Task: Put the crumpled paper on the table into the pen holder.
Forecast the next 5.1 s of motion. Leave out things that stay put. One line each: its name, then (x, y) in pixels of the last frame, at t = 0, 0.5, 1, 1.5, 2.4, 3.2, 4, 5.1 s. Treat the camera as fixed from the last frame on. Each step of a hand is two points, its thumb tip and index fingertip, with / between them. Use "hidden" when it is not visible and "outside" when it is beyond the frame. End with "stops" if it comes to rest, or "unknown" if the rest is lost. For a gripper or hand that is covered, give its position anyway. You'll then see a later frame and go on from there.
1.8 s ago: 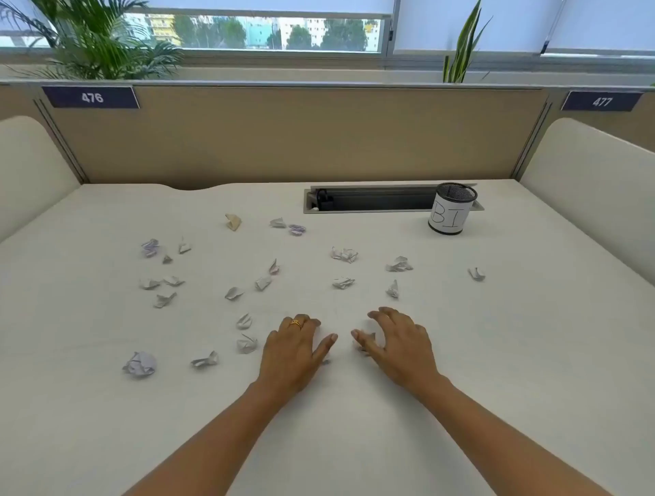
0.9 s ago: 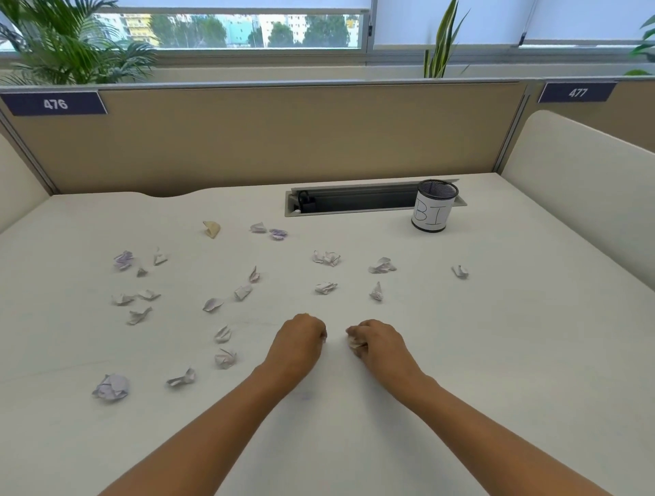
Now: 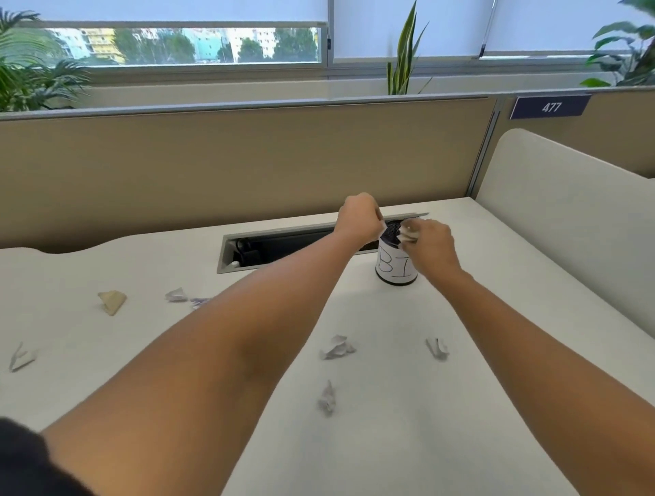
crumpled white paper: (327, 399) (327, 399) (327, 399) (336, 381) (350, 351) hidden hidden hidden
crumpled white paper: (437, 349) (437, 349) (437, 349) (421, 354) (391, 363) (407, 225) hidden hidden
left hand: (373, 226)/(381, 229) (384, 227)/(384, 214) (364, 261)/(364, 257) (355, 357)/(338, 346) (340, 365)/(347, 356) (390, 218)/(395, 219) (291, 296)/(297, 292) (217, 371)/(212, 348)
right hand: (406, 242)/(405, 227) (399, 229)/(409, 205) (403, 254)/(401, 243) (408, 338)/(418, 316) (399, 365)/(386, 353) (412, 227)/(411, 220) (351, 292)/(352, 285) (263, 354)/(260, 342)

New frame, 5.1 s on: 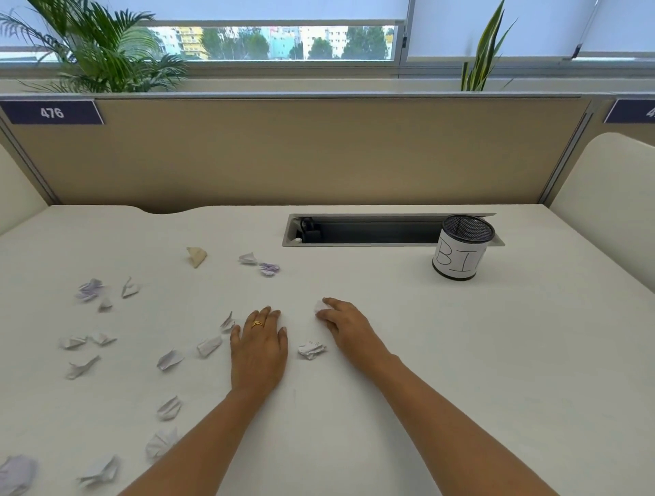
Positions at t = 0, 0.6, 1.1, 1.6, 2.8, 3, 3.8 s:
crumpled white paper: (321, 307) (397, 239) hidden hidden hidden hidden hidden
crumpled white paper: (311, 351) (311, 351) (311, 351) (311, 351) (378, 320) stops
crumpled white paper scraps: (210, 347) (210, 347) (210, 347) (210, 347) (210, 347) (210, 347) (239, 323)
left hand: (279, 326)/(276, 307) (282, 331)/(276, 327) (283, 333)/(277, 332) (282, 335)/(277, 333) (339, 372)/(342, 329) (309, 360)/(306, 342) (238, 340)/(245, 341)
right hand: (320, 320)/(316, 310) (398, 250)/(392, 248) (462, 221)/(452, 221) (461, 206)/(464, 221) (368, 322)/(370, 314) stops

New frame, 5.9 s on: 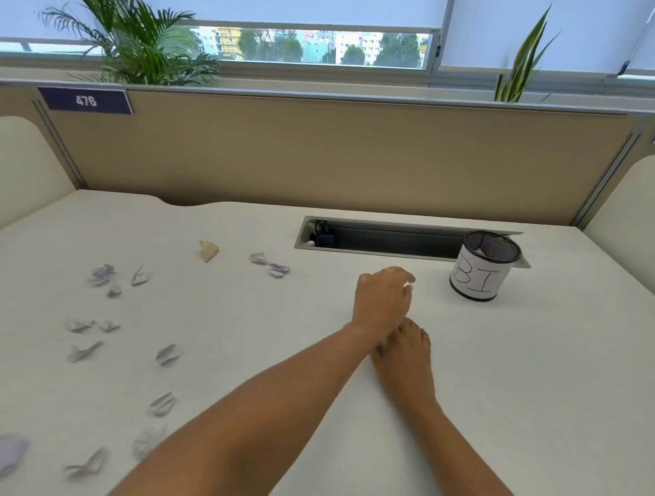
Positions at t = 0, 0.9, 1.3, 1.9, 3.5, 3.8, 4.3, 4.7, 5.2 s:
crumpled white paper: (87, 463) (87, 463) (137, 442) (205, 415) hidden hidden hidden hidden hidden
left hand: (412, 283)/(413, 277) (107, 469)/(107, 426) (83, 479)/(114, 440) (188, 408)/(214, 401) (465, 217)/(472, 220) (460, 222)/(464, 227) (378, 319)/(382, 312) (246, 363)/(252, 349) (59, 440)/(46, 403)
right hand: (377, 336)/(381, 336) (207, 427)/(218, 386) (143, 457)/(139, 419) (261, 420)/(251, 417) (493, 231)/(497, 230) (503, 228)/(501, 228) (421, 303)/(419, 303) (339, 357)/(336, 355) (209, 381)/(209, 352)

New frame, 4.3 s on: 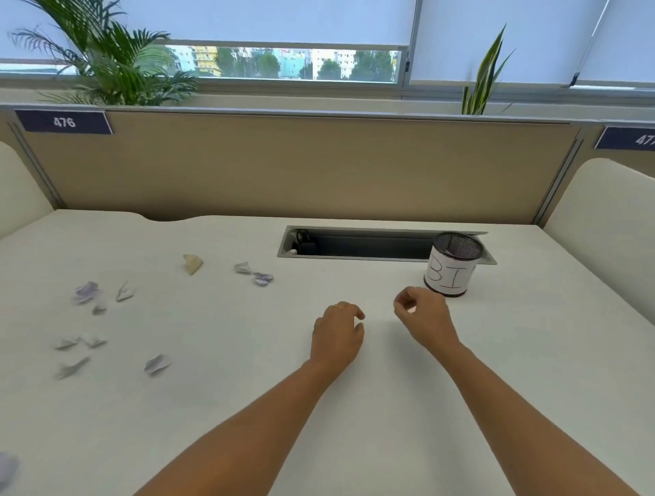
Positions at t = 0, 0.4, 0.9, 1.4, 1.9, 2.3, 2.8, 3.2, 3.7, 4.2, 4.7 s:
large crumpled paper ball: (7, 469) (7, 469) hidden hidden hidden (86, 436) (252, 347) (387, 275) hidden hidden hidden
crumpled white paper: (157, 364) (157, 364) (157, 364) (133, 378) (124, 375) hidden hidden hidden (471, 248) (454, 253) hidden
left hand: (358, 318)/(361, 312) (234, 367)/(240, 353) (50, 455)/(35, 419) outside/(13, 433) (29, 462)/(33, 430) (81, 451)/(84, 424) (256, 359)/(253, 335) (400, 289)/(391, 268) (463, 226)/(450, 231) (458, 212)/(446, 222) (344, 278)/(341, 276)
right hand: (397, 302)/(395, 301) (323, 356)/(320, 355) (199, 387)/(198, 359) (141, 400)/(135, 371) (145, 397)/(117, 377) (177, 399)/(173, 404) (308, 350)/(298, 354) (417, 289)/(413, 280) (474, 244)/(477, 241) (479, 243)/(477, 235) (448, 263)/(445, 259)

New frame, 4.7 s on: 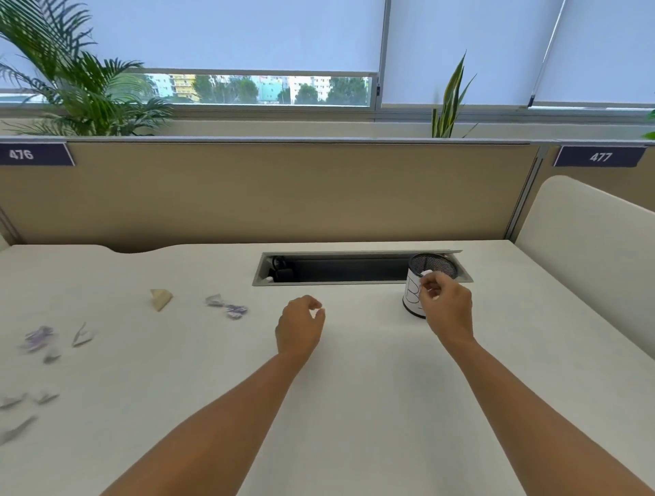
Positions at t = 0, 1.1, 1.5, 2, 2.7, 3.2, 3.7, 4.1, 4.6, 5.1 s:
crumpled white and purple paper scraps: (227, 307) (214, 307) (209, 307) (249, 328) (381, 252) (393, 257) (405, 262) (415, 266) hidden hidden
left hand: (321, 306)/(318, 304) (204, 350)/(183, 337) (204, 349)/(185, 341) (206, 349)/(184, 343) (205, 355)/(184, 343) (204, 357)/(184, 344) (206, 354)/(184, 344) (181, 354)/(163, 340) (163, 352)/(149, 340) (164, 352)/(150, 342)
right hand: (424, 286)/(421, 282) (208, 325)/(201, 296) (217, 319)/(212, 305) (268, 330)/(262, 331) (390, 253)/(386, 250) (422, 259)/(425, 253) (394, 255)/(394, 257) (262, 297)/(265, 284) (168, 318)/(161, 288) (153, 315)/(152, 301)

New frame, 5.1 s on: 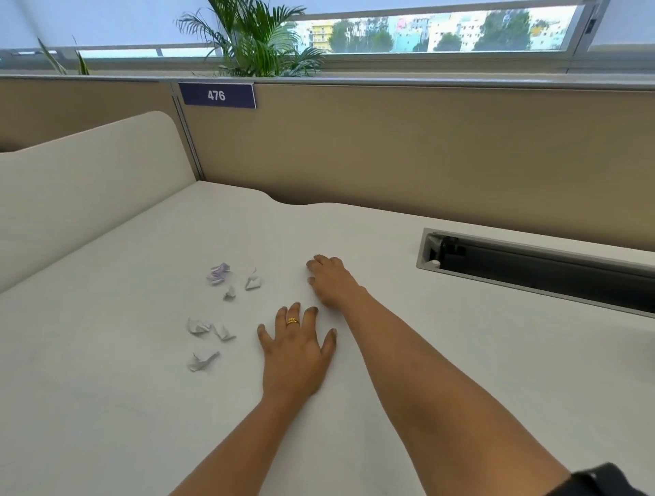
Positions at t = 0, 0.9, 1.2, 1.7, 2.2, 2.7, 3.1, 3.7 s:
crumpled tan paper: hidden hidden (493, 338) outside hidden hidden hidden hidden
left hand: (334, 325)/(314, 306) (356, 343)/(342, 320) (433, 364)/(417, 334) (468, 374)/(449, 341) (480, 379)/(444, 352) (468, 381)/(452, 347) (444, 418)/(429, 379) (234, 356)/(231, 324)
right hand: (314, 276)/(312, 260) (414, 327)/(400, 322) (500, 340)/(492, 325) outside outside outside (501, 386)/(504, 361) (487, 396)/(491, 376)

